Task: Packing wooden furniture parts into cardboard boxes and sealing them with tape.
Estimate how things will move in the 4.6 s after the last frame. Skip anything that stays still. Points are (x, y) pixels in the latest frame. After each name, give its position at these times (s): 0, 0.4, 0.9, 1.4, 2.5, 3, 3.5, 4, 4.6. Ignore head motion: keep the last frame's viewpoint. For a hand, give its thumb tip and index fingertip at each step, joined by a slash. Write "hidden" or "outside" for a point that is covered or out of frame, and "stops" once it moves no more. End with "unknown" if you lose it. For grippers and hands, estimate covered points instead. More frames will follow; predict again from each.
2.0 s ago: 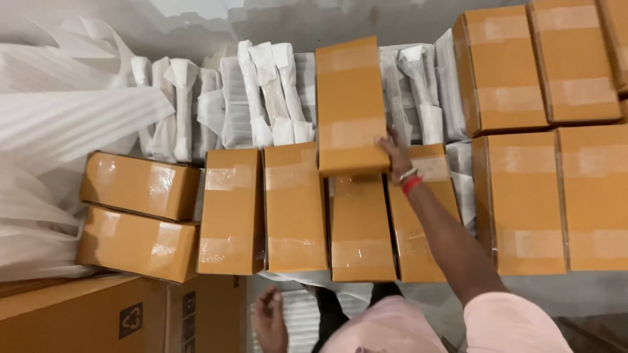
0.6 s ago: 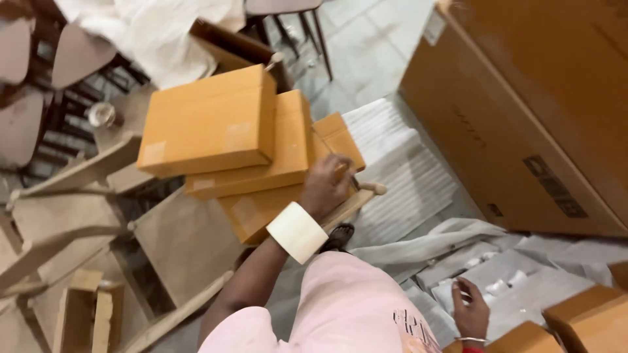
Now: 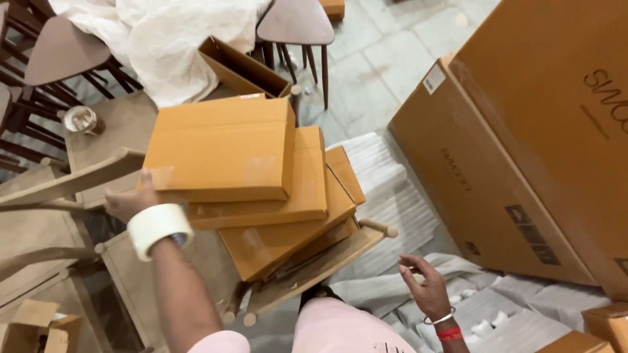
slim cardboard box: (220, 149) (214, 120) (395, 170) outside hidden outside outside outside outside
roll of clear packing tape: (160, 230) (153, 209) hidden hidden hidden outside outside outside hidden
left hand: (149, 168)/(108, 189) (138, 144)/(143, 151) unknown
right hand: (402, 266)/(403, 255) (393, 236)/(392, 227) (459, 315)/(477, 260) outside outside outside outside outside outside

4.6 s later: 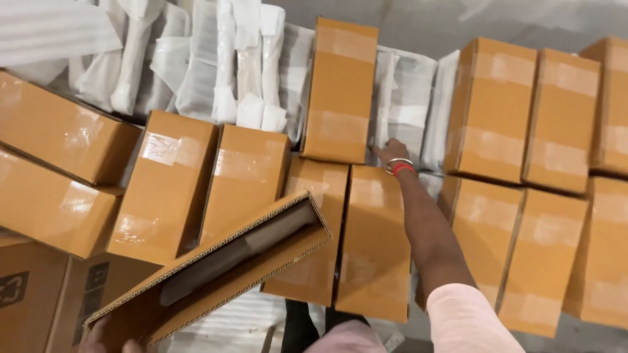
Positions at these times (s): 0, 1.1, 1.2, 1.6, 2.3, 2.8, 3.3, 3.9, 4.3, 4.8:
slim cardboard box: (211, 275) (191, 258) (186, 260) (178, 271) (183, 265) (188, 261) (204, 242) (214, 253) (261, 229) (279, 243)
foam-wrapped wooden part: (240, 253) (153, 296) (153, 295) (156, 301) (135, 306) hidden hidden hidden hidden hidden
foam-wrapped wooden part: (386, 100) (338, 174) (323, 197) (227, 159) (218, 249) (209, 247) (254, 207) (256, 224) (281, 206) (310, 216)
left hand: (128, 330)/(110, 309) (125, 312)/(98, 293) (128, 310)/(100, 291) (132, 311)/(102, 292) (131, 306)/(103, 285) (129, 309)/(103, 285) (100, 323)/(88, 313) (97, 337)/(127, 289) (198, 339)/(181, 283) (217, 322)/(198, 282)

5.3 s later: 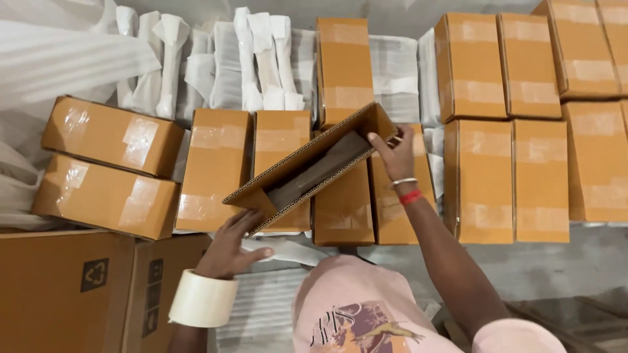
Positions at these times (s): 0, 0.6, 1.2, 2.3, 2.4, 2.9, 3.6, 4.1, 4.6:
slim cardboard box: (314, 169) (318, 170) (317, 169) (229, 178) (230, 181) (220, 177) (222, 179) (225, 178) (218, 177)
foam-wrapped wooden part: (319, 171) (326, 170) (317, 172) (248, 179) (249, 173) hidden hidden hidden hidden
roll of clear packing tape: (203, 299) (245, 292) (268, 283) (149, 244) (146, 235) (146, 240) (152, 245) (97, 271) (94, 267)
left hand: (271, 253)/(257, 214) (289, 219)/(261, 187) (282, 214)/(265, 199) (230, 199)/(203, 211) (228, 196)/(200, 207) (215, 207)/(228, 184) (218, 213)/(226, 183) (171, 220)/(160, 193) (161, 222)/(145, 193)
right hand: (373, 134)/(395, 126) (378, 146)/(381, 132) (365, 143)/(361, 128) (299, 162)/(299, 144) (307, 165)/(307, 145) (293, 157)/(300, 146) (274, 171)/(282, 155) (236, 205)/(231, 175) (231, 204)/(226, 173)

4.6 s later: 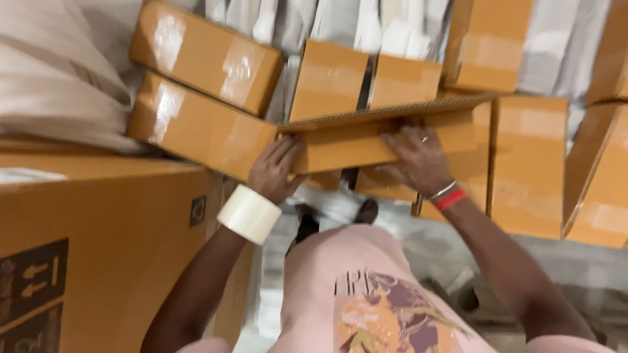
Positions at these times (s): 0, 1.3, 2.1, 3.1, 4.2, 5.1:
slim cardboard box: (378, 139) (379, 141) (369, 134) (368, 137) (363, 134) (363, 134)
roll of clear packing tape: (249, 214) (278, 217) (338, 181) (337, 184) (384, 81) (418, 84)
left hand: (308, 178)/(299, 145) (321, 171)/(337, 145) (404, 159)/(391, 105) (405, 155)/(393, 105) (438, 68)/(445, 55) (402, 63)/(390, 70)
right hand: (381, 170)/(386, 137) (412, 131)/(429, 94) (466, 101)/(469, 107) (441, 220)/(437, 214) (392, 120)/(424, 86) (398, 113)/(443, 88)

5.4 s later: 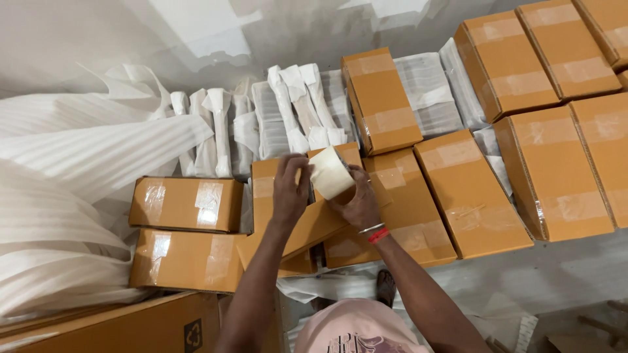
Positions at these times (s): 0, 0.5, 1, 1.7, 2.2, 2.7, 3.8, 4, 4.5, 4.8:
roll of clear packing tape: (331, 173) (331, 171) (331, 174) (347, 193) (365, 213) (370, 213) (361, 210) (366, 212) (365, 207) (376, 222)
left hand: (309, 163)/(304, 163) (316, 155)/(312, 159) (314, 154)/(311, 153) (332, 156)/(329, 160) (341, 166)/(330, 160) (346, 170)/(333, 161) (353, 174)/(365, 188) (359, 174)/(366, 192) (351, 226)/(323, 178) (350, 222)/(329, 191)
right hand: (327, 197)/(348, 168) (327, 198)/(349, 166) (327, 201)/(348, 168) (349, 198)/(359, 169) (359, 205)/(364, 192) (365, 207)/(371, 191) (360, 203)/(366, 189) (362, 202)/(368, 189) (362, 190)/(376, 179) (364, 213)/(373, 214)

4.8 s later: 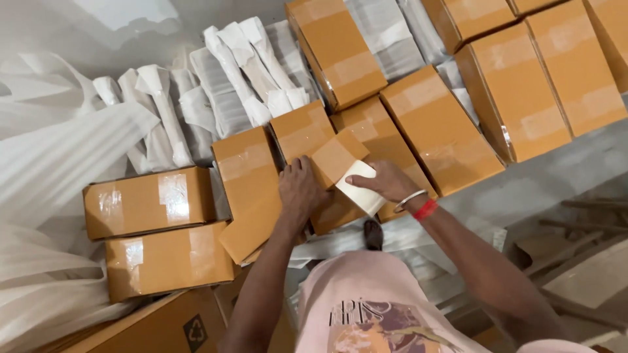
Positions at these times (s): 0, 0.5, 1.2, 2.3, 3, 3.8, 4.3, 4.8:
slim cardboard box: (292, 196) (292, 196) (291, 197) (279, 187) (295, 177) stops
roll of clear packing tape: (361, 187) (355, 193) (357, 204) (370, 238) (314, 194) (325, 189) (331, 231) (287, 256)
left hand: (333, 190)/(306, 160) (336, 193)/(305, 162) (380, 193)/(378, 183) (349, 191)/(359, 176) (328, 127)/(319, 122) (313, 123)/(310, 134) (316, 230)/(302, 207) (225, 179)/(223, 187)
right hand: (348, 180)/(356, 179) (349, 191)/(351, 173) (352, 197)/(354, 180) (367, 229)/(363, 220) (328, 181)/(321, 181) (343, 177)/(339, 177) (338, 222)/(330, 209) (289, 269)/(279, 234)

